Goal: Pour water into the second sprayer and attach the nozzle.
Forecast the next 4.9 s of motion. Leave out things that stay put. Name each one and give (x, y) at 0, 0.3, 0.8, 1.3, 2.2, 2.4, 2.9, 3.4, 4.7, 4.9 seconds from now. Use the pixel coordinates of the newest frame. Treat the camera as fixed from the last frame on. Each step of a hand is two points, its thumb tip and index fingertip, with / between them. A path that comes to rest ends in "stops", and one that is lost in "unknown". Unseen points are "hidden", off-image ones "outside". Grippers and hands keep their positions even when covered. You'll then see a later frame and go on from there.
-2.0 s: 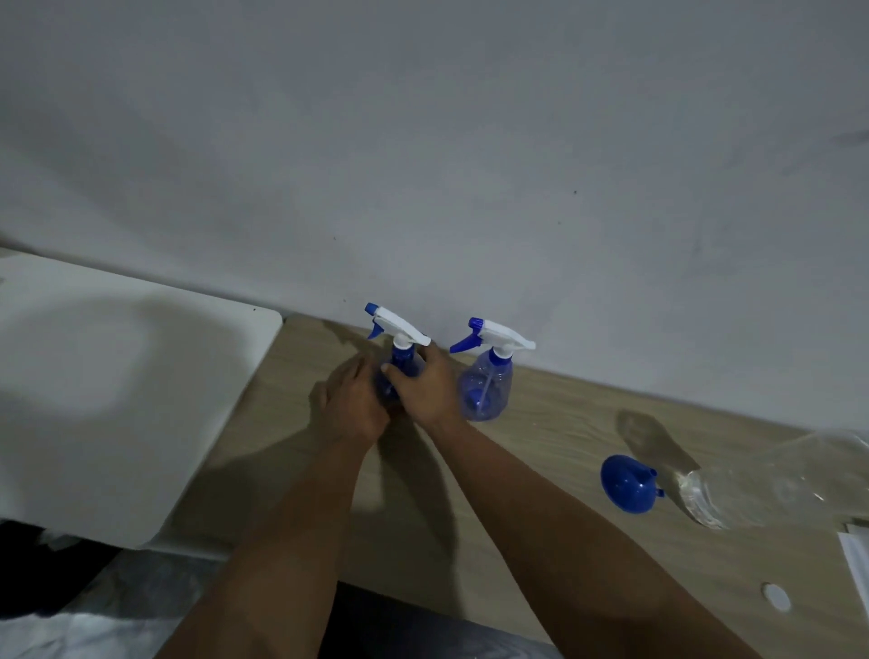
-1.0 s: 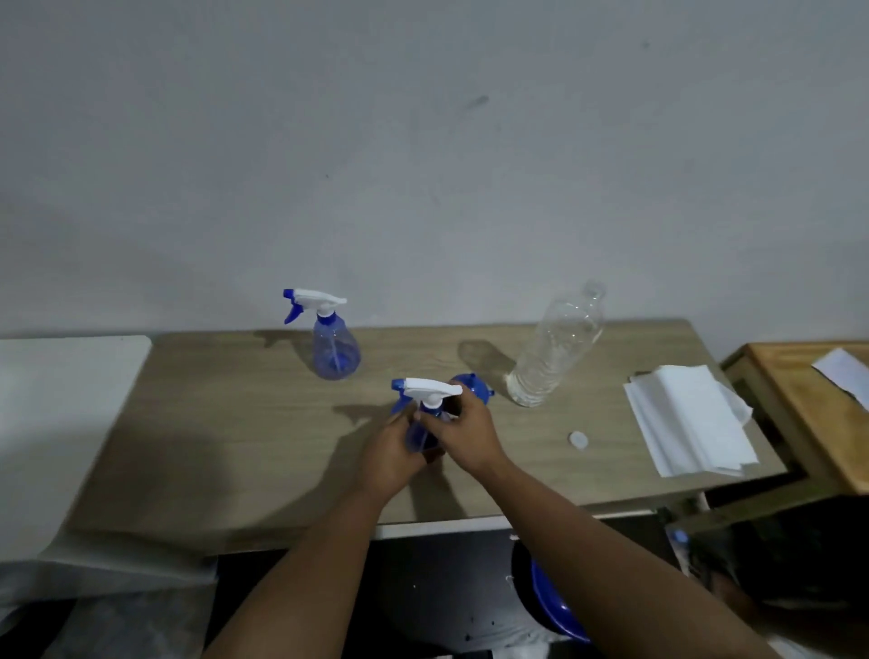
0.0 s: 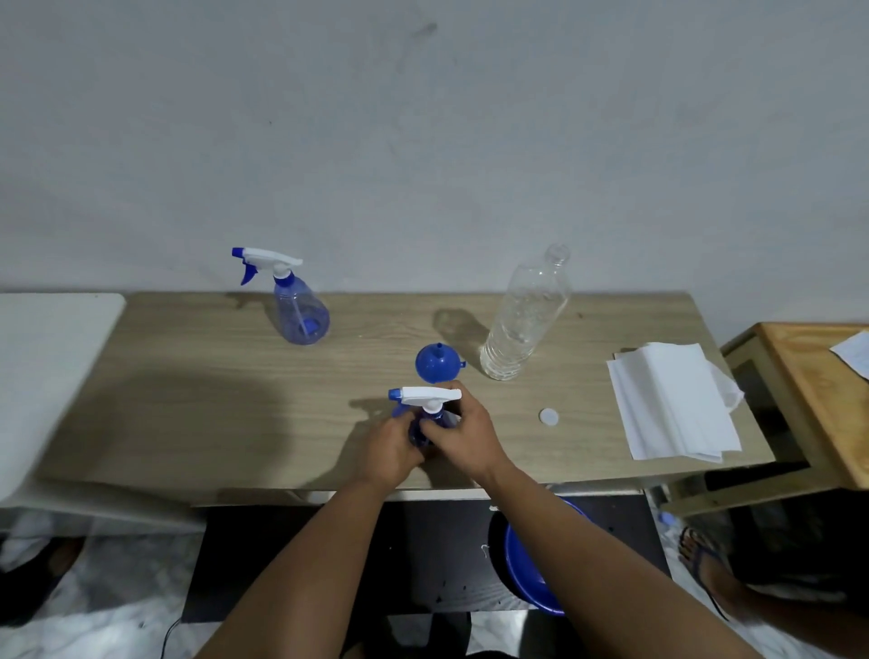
dark blue spray bottle body: (425, 431) (419, 433) (407, 432) (407, 424) (415, 419) (415, 420) (410, 403) stops
white and blue trigger nozzle with tube: (426, 397) (426, 396) (408, 392) (421, 375) (475, 422) (476, 425) stops
blue plastic funnel: (439, 363) (439, 363) (439, 363) (439, 363) (439, 363) (439, 363) (434, 362) (427, 360) (417, 361) (418, 362)
left hand: (429, 440)/(425, 423) (428, 437)/(421, 428) (417, 440)/(409, 426) (422, 437)/(416, 410) (425, 444)/(414, 404) (424, 445)/(412, 403) (415, 427)/(406, 397) (411, 419)/(405, 391) (421, 417)/(414, 403) (425, 412)/(419, 400)
right hand: (426, 427)/(432, 401) (416, 419)/(431, 395) (399, 415)/(418, 399) (411, 391)/(413, 382) (476, 430)/(490, 435) (474, 436)/(495, 439) (435, 359)/(443, 336) (427, 376)/(434, 344) (410, 393)/(436, 343) (407, 396)/(442, 336)

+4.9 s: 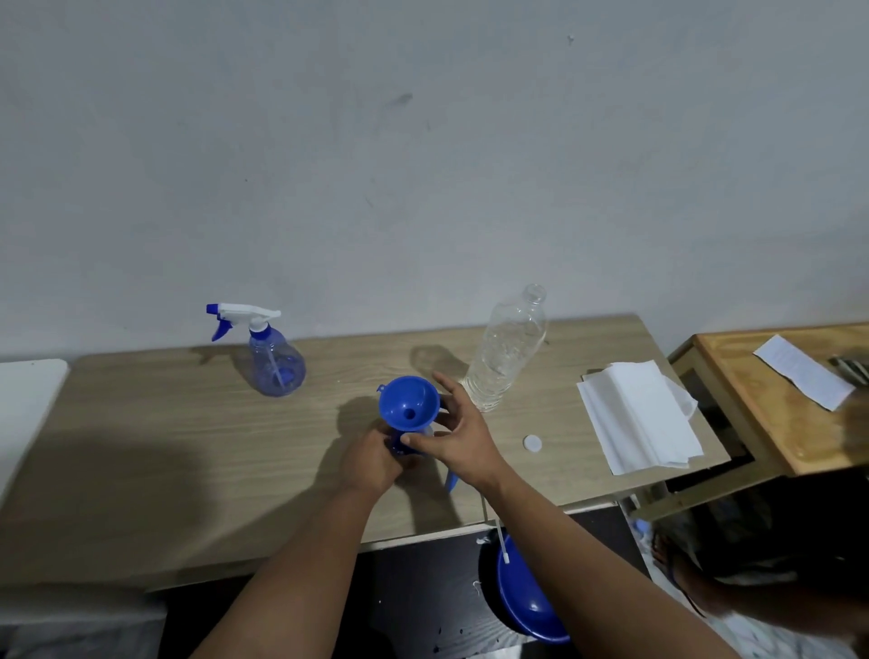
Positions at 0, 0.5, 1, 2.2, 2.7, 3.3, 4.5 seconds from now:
dark blue spray bottle body: (405, 443) (406, 444) (418, 442) (412, 461) (409, 451) stops
clear plastic water bottle: (506, 349) (506, 349) (502, 352) (530, 376) (513, 452) (519, 474) (525, 480)
left hand: (418, 454)/(409, 443) (429, 470)/(388, 407) (432, 446)/(378, 370) (420, 454)/(401, 397) (425, 442)/(396, 378) (426, 441)/(409, 384) (427, 441)/(404, 384)
right hand: (404, 441)/(431, 378) (492, 395)/(538, 364) (472, 364)/(512, 336) (491, 363)/(518, 339) (463, 432)/(481, 402) (455, 446)/(476, 421) (458, 451)/(483, 445)

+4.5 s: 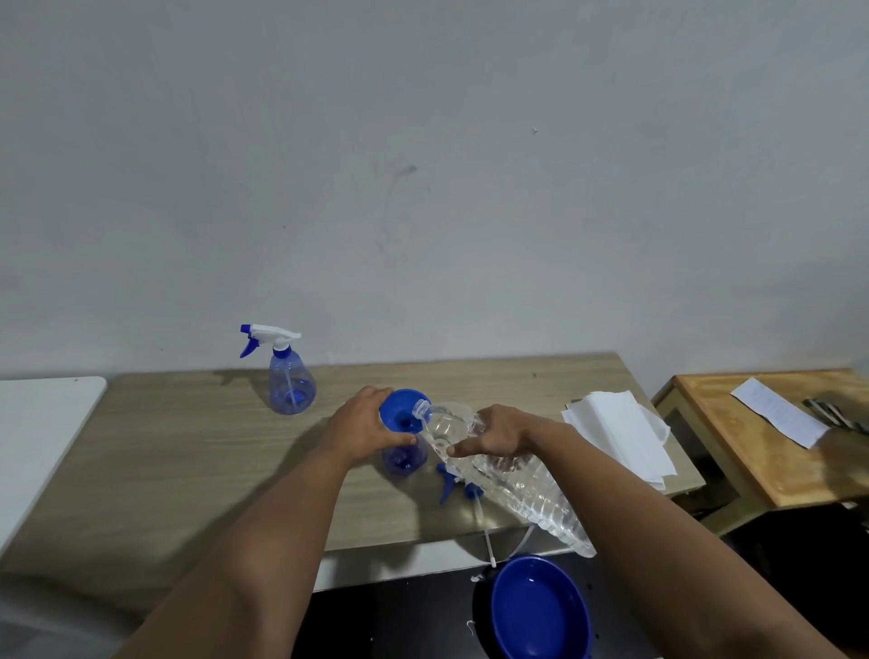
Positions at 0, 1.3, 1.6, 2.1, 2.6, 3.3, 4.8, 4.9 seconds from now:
blue plastic funnel: (403, 412) (404, 411) (405, 411) (402, 410) (402, 408) (402, 409) (422, 409) (418, 408)
clear plastic water bottle: (502, 472) (503, 388) (500, 362) (479, 360) stops
left hand: (420, 441)/(403, 397) (421, 441)/(404, 401) (419, 440)/(402, 397) (415, 438)/(397, 392) (419, 436)/(396, 390) (403, 465)/(376, 396) (397, 465)/(393, 442) (396, 467)/(393, 444)
right hand: (446, 450)/(468, 447) (481, 362)/(501, 352) (477, 341)/(504, 331) (459, 347)/(486, 334) (461, 370)/(495, 353) (433, 400)/(445, 387) (408, 425)/(434, 408) (415, 424)/(434, 410)

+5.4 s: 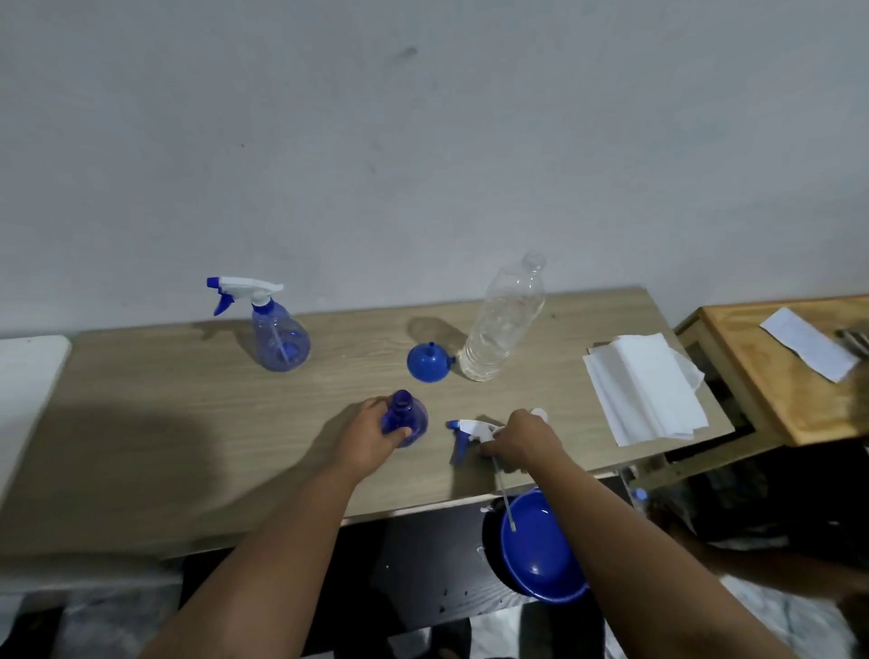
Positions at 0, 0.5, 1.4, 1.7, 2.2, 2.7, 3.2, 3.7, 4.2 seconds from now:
dark blue spray bottle body: (405, 419) (410, 421) (410, 435) stops
white and blue trigger nozzle with tube: (474, 432) (446, 307) (402, 394) (404, 395) (404, 397) (394, 391) (405, 395) (408, 396) (412, 404)
left hand: (407, 435)/(399, 414) (411, 441)/(402, 429) (405, 440)/(397, 436) (405, 439)/(401, 432) (404, 436)/(399, 428) (406, 441)/(405, 430) (405, 442)/(402, 424) (402, 442)/(401, 429) (402, 442)/(412, 418)
right hand: (483, 449)/(507, 443) (443, 331)/(452, 335) (406, 414)/(403, 395) (400, 420)/(418, 400) (409, 426)/(419, 410) (406, 419)/(414, 402) (404, 416)/(408, 400) (408, 423)/(421, 406) (405, 424)/(411, 394)

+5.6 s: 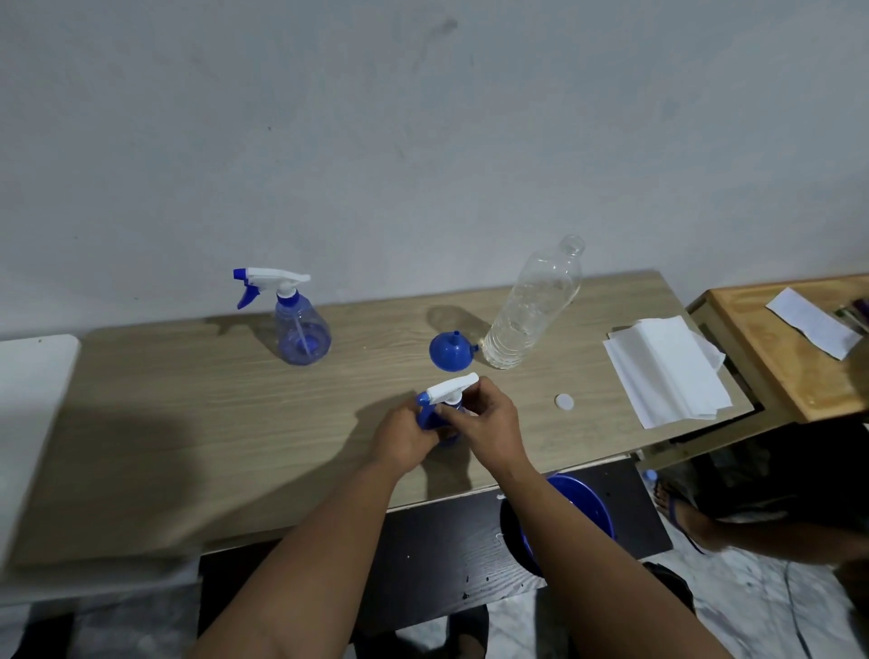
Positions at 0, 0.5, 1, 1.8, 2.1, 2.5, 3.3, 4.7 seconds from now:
dark blue spray bottle body: (444, 428) (445, 429) (446, 429) (458, 442) (461, 478) (438, 533) (403, 565) (200, 412)
white and blue trigger nozzle with tube: (448, 391) (449, 390) (449, 389) (461, 397) (425, 403) (362, 485) (324, 504) (132, 341)
left hand: (439, 434)/(438, 420) (445, 431)/(440, 417) (445, 431)/(438, 419) (444, 440)/(432, 422) (393, 473)/(360, 449) (310, 523)/(261, 498) (257, 529)/(205, 499) (246, 440)/(210, 391)
right hand: (442, 411)/(453, 400) (440, 408)/(452, 394) (442, 408)/(446, 396) (437, 425)/(474, 410) (414, 428)/(415, 428) (357, 492)/(364, 503) (303, 525)/(320, 517) (111, 368)/(127, 353)

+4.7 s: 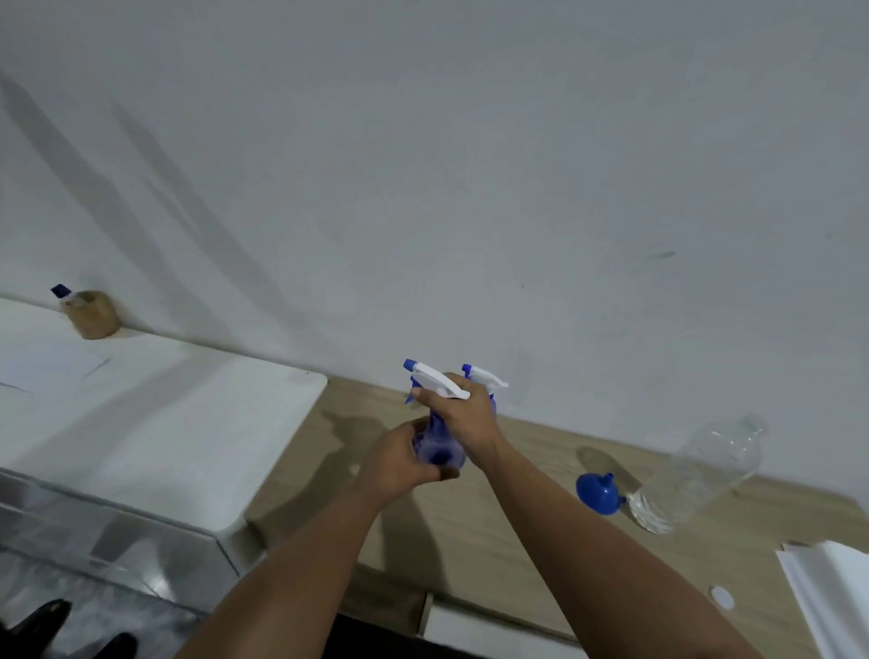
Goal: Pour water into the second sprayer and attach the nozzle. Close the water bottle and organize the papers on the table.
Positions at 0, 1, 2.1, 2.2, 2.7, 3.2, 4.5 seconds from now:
dark blue spray bottle body: (439, 443) (417, 419) (427, 413) stops
white and blue trigger nozzle with tube: (434, 380) (418, 373) stops
small white bottle cap: (722, 597) (722, 597) (722, 597) (722, 597) (710, 597) (788, 427) (759, 426)
left hand: (459, 477)/(440, 434) (410, 426)/(412, 413) (715, 522)/(660, 449) (753, 514)/(687, 432) (780, 483)/(719, 419) (771, 482)/(720, 420) (787, 480)/(724, 423)
right hand: (414, 393)/(421, 388) (417, 397)/(421, 397) (724, 586)/(722, 574) (732, 599)/(732, 577) (721, 597)/(711, 586) (783, 432)/(784, 423) (759, 428)/(753, 417)

